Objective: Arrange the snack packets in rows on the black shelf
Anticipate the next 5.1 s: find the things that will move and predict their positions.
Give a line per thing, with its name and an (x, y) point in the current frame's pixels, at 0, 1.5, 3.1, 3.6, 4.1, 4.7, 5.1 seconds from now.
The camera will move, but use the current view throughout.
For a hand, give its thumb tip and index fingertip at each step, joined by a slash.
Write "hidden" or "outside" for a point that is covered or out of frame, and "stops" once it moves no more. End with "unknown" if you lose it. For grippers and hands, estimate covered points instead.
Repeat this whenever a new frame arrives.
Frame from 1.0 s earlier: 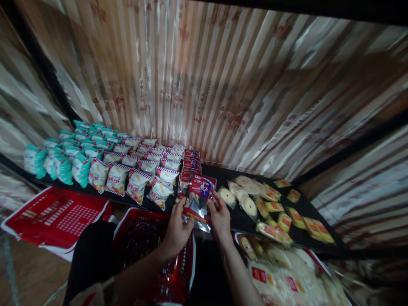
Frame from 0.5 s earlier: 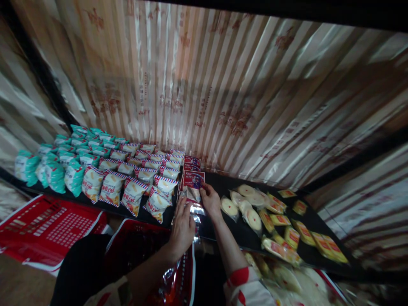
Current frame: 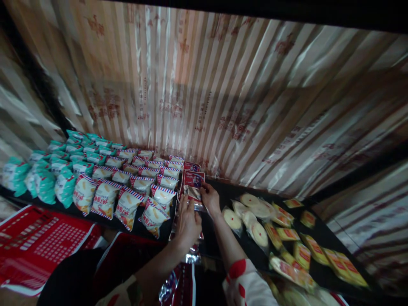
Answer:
red and silver foil snack packet: (193, 189) (191, 172) stops
red and silver foil snack packet: hidden hidden (143, 269) (140, 283) outside (182, 264) (197, 208)
left hand: (194, 214)/(194, 199) (194, 193)/(196, 182) unknown
right hand: (203, 188)/(201, 183) (188, 171)/(189, 168) (130, 290)/(126, 279) unknown

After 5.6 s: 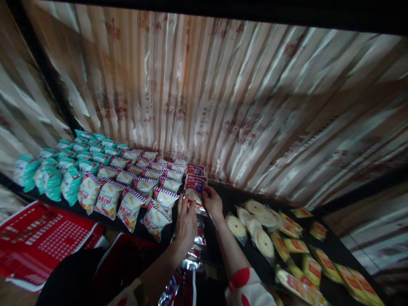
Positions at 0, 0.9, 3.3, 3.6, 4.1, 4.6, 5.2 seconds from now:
red and silver foil snack packet: hidden hidden (142, 301) (149, 299) (197, 239) (197, 209) (193, 205)
left hand: (192, 211)/(196, 201) (191, 218)/(194, 204) (132, 298)/(133, 297) (140, 302)/(140, 293) (186, 262)/(184, 234) (187, 232)/(190, 220) (186, 226)/(187, 213)
right hand: (205, 192)/(203, 186) (186, 184)/(189, 177) outside outside (211, 241)/(206, 242) (208, 209)/(205, 207) (201, 207)/(201, 199)

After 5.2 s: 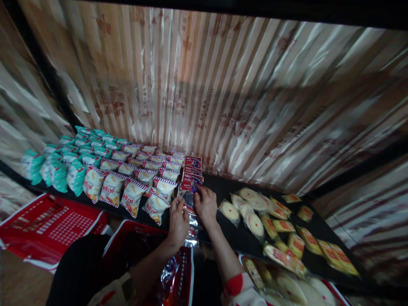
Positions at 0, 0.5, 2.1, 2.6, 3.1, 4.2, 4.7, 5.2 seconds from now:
red and silver foil snack packet: hidden hidden hidden (147, 256) (144, 266) (196, 184) (193, 171) (191, 170)
left hand: (184, 210)/(185, 200) (186, 216)/(188, 202) (145, 242)/(144, 239) unknown
right hand: (198, 193)/(198, 187) (185, 186)/(187, 180) (143, 264)/(140, 260) (143, 255)/(140, 256) (150, 264)/(151, 265) (208, 177)/(207, 176) (201, 167)/(200, 166) (192, 169)/(197, 165)

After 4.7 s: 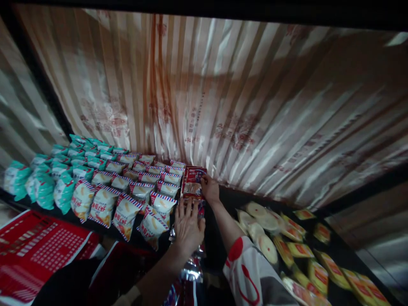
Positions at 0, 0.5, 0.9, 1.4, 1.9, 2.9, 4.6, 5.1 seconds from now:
red and silver foil snack packet: hidden hidden hidden hidden hidden hidden (151, 292) (145, 304)
left hand: (201, 219)/(197, 201) (204, 218)/(198, 203) (200, 219)/(198, 205) (201, 217)/(198, 198) (200, 215)/(196, 199) (196, 212)/(191, 196) unknown
right hand: (202, 179)/(201, 178) (192, 181)/(198, 177) (192, 183)/(197, 178) (191, 183)/(196, 178) (213, 192)/(208, 189) (211, 194)/(205, 190) outside/(158, 298) outside/(144, 305)

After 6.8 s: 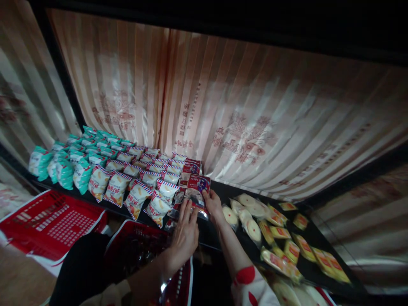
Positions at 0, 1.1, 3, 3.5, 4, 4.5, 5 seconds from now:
red and silver foil snack packet: (197, 194) (192, 173) stops
red and silver foil snack packet: hidden hidden (160, 268) (159, 271) (158, 274) (181, 254) (191, 202)
left hand: (192, 224)/(199, 209) (192, 204)/(190, 192) unknown
right hand: (203, 190)/(202, 192) (185, 176)/(187, 173) (165, 270)/(164, 261) unknown

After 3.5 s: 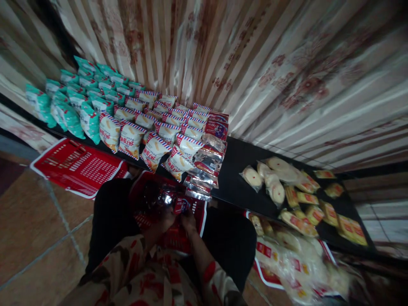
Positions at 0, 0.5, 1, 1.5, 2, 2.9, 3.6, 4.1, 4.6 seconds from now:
red and silver foil snack packet: (178, 212) (178, 216) (205, 212) (221, 164) (213, 154) (215, 147) (216, 140) (216, 136) (216, 135)

